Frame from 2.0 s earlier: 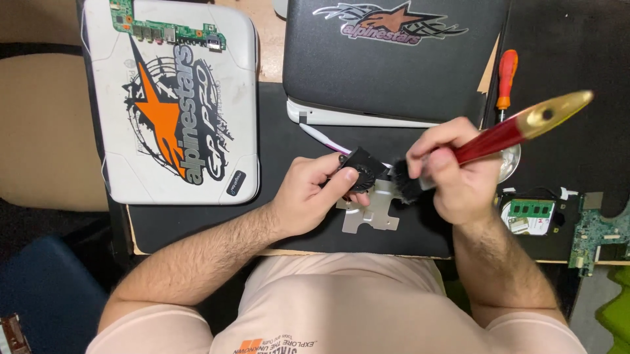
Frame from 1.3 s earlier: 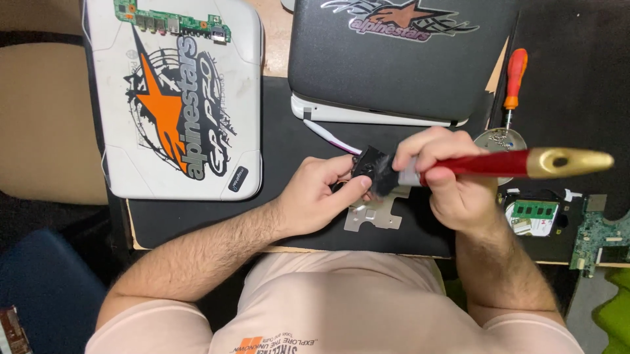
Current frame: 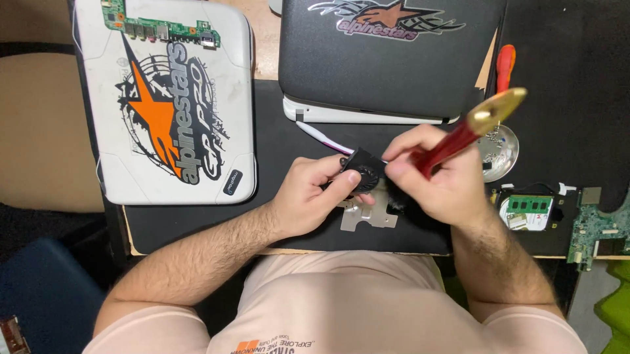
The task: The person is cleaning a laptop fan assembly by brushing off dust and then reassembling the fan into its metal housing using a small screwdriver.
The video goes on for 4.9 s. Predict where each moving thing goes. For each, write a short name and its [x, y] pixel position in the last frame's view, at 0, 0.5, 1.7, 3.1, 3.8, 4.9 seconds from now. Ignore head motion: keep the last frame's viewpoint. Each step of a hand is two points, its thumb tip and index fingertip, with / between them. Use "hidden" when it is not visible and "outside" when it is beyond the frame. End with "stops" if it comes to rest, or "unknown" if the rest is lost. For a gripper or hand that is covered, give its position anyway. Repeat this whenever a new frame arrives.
red-handled paintbrush: [453, 144] [510, 149] [444, 146] [548, 133] [578, 77] [565, 108]
small black laptop fan: [364, 170] [358, 153] [362, 170] [360, 168] [351, 147] [366, 178]
left hand: [354, 174]/[363, 193] [355, 165]/[324, 179] [355, 171]/[363, 194] [356, 177]/[359, 186] [348, 158]/[352, 146] [351, 181]/[341, 132]
right hand: [383, 161]/[389, 154] [473, 152]/[453, 151] [376, 158]/[384, 161] [502, 141]/[526, 121] [559, 132]/[569, 72] [382, 205]/[403, 177]

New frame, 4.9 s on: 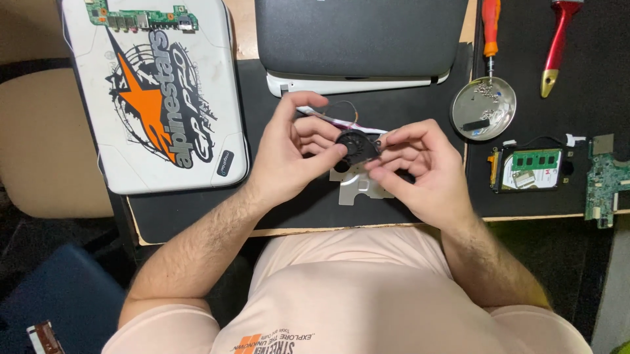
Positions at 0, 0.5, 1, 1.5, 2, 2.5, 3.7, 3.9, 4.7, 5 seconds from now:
small black laptop fan: [357, 148] [312, 145] [312, 164] [312, 164] [312, 164] [312, 164] [312, 164] [312, 164] [334, 184] [331, 185]
silver metal fan housing plate: [358, 185] [360, 175] [374, 179] [361, 178] [357, 171] [352, 172] [333, 168] [381, 147] [353, 154] [342, 158]
left hand: [341, 151]/[326, 103] [297, 153]/[312, 121] [345, 182]/[334, 140] [351, 180]/[349, 149] [353, 177]/[350, 146] [331, 185]/[326, 153] [342, 206]/[321, 159] [314, 201]/[268, 148] [325, 201]/[307, 148] [321, 199]/[310, 154]
right hand: [374, 173]/[393, 142] [374, 191]/[366, 154] [379, 192]/[397, 165] [374, 189]/[369, 169] [358, 168]/[363, 164] [413, 124]/[413, 126] [357, 196]/[364, 186] [395, 180]/[412, 176] [373, 179]/[378, 181] [362, 179]/[366, 180]

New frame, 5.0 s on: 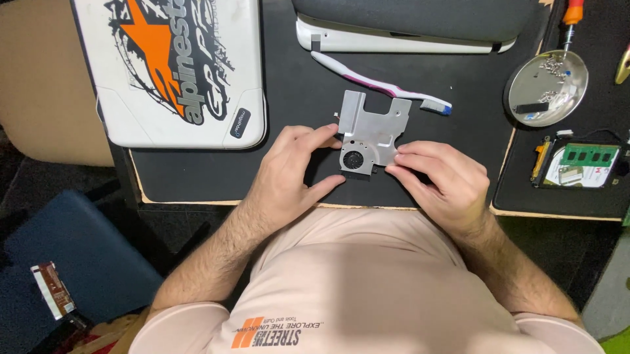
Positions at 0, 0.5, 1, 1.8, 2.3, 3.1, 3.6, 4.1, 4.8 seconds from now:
white and pink toothbrush: [382, 87] [382, 87] [382, 87] [382, 87] [382, 87] [391, 75] stops
left hand: [340, 174]/[335, 123] [344, 167]/[342, 160] [347, 166]/[345, 158] [350, 165]/[344, 162] [350, 165]/[343, 162] [349, 163]/[339, 160] [350, 161]/[340, 160] [350, 163]/[339, 159] [351, 163]/[333, 122]
right hand: [391, 157]/[395, 159] [390, 156]/[390, 156] [393, 154]/[391, 153] [395, 152]/[389, 158] [393, 151]/[388, 158] [445, 86]/[438, 89] [382, 156]/[388, 154] stops

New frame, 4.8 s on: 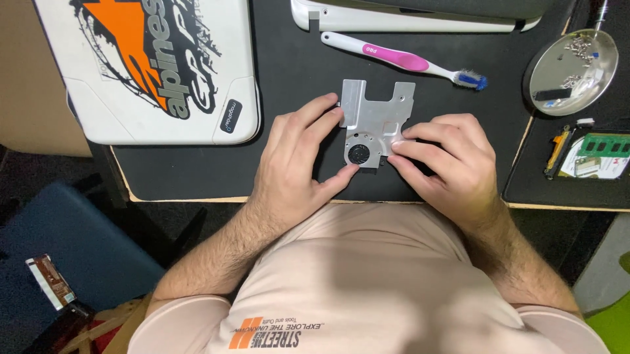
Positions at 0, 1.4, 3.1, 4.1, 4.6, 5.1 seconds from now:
orange-handled screwdriver: [601, 14] [601, 14] [601, 14] hidden hidden [459, 69]
left hand: [356, 157]/[337, 113] [355, 157]/[350, 143] [359, 160]/[359, 145] [363, 158]/[369, 149] stops
right hand: [388, 148]/[397, 148] [387, 146]/[395, 148] [365, 177]/[378, 163] unknown

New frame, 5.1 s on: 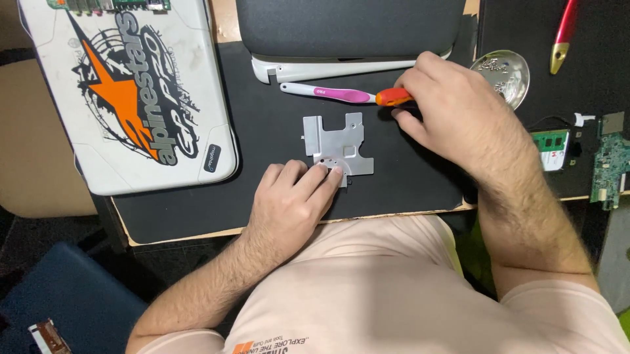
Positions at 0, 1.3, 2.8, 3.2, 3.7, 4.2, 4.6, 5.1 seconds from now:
orange-handled screwdriver: [394, 97] [453, 113] [394, 166] [396, 163] [400, 161] [401, 163] [393, 165] [387, 164]
left hand: [329, 177]/[337, 170] [332, 175]/[339, 170] [330, 178]/[336, 173] [334, 182]/[338, 176] [342, 183]/[339, 177] stops
right hand: [401, 111]/[409, 93] [444, 106]/[432, 103] [371, 169]/[383, 161] [369, 165]/[381, 163] [372, 161]/[385, 160] [373, 161]/[385, 162] [365, 167]/[381, 164] [360, 164]/[376, 163]

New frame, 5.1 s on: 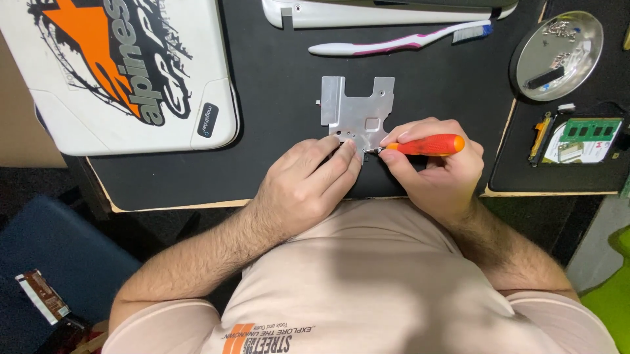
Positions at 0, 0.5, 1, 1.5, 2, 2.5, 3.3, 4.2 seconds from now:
orange-handled screwdriver: [415, 147] [413, 146] [413, 147] [415, 150] [409, 151] [412, 149] [406, 131] [393, 145]
right hand: [382, 143]/[400, 143] [380, 141]/[399, 141] [380, 143]/[399, 142] [381, 147]/[400, 144] [379, 148]/[397, 146] [383, 145]/[399, 145] [371, 130]/[391, 127] [365, 140]/[377, 133]

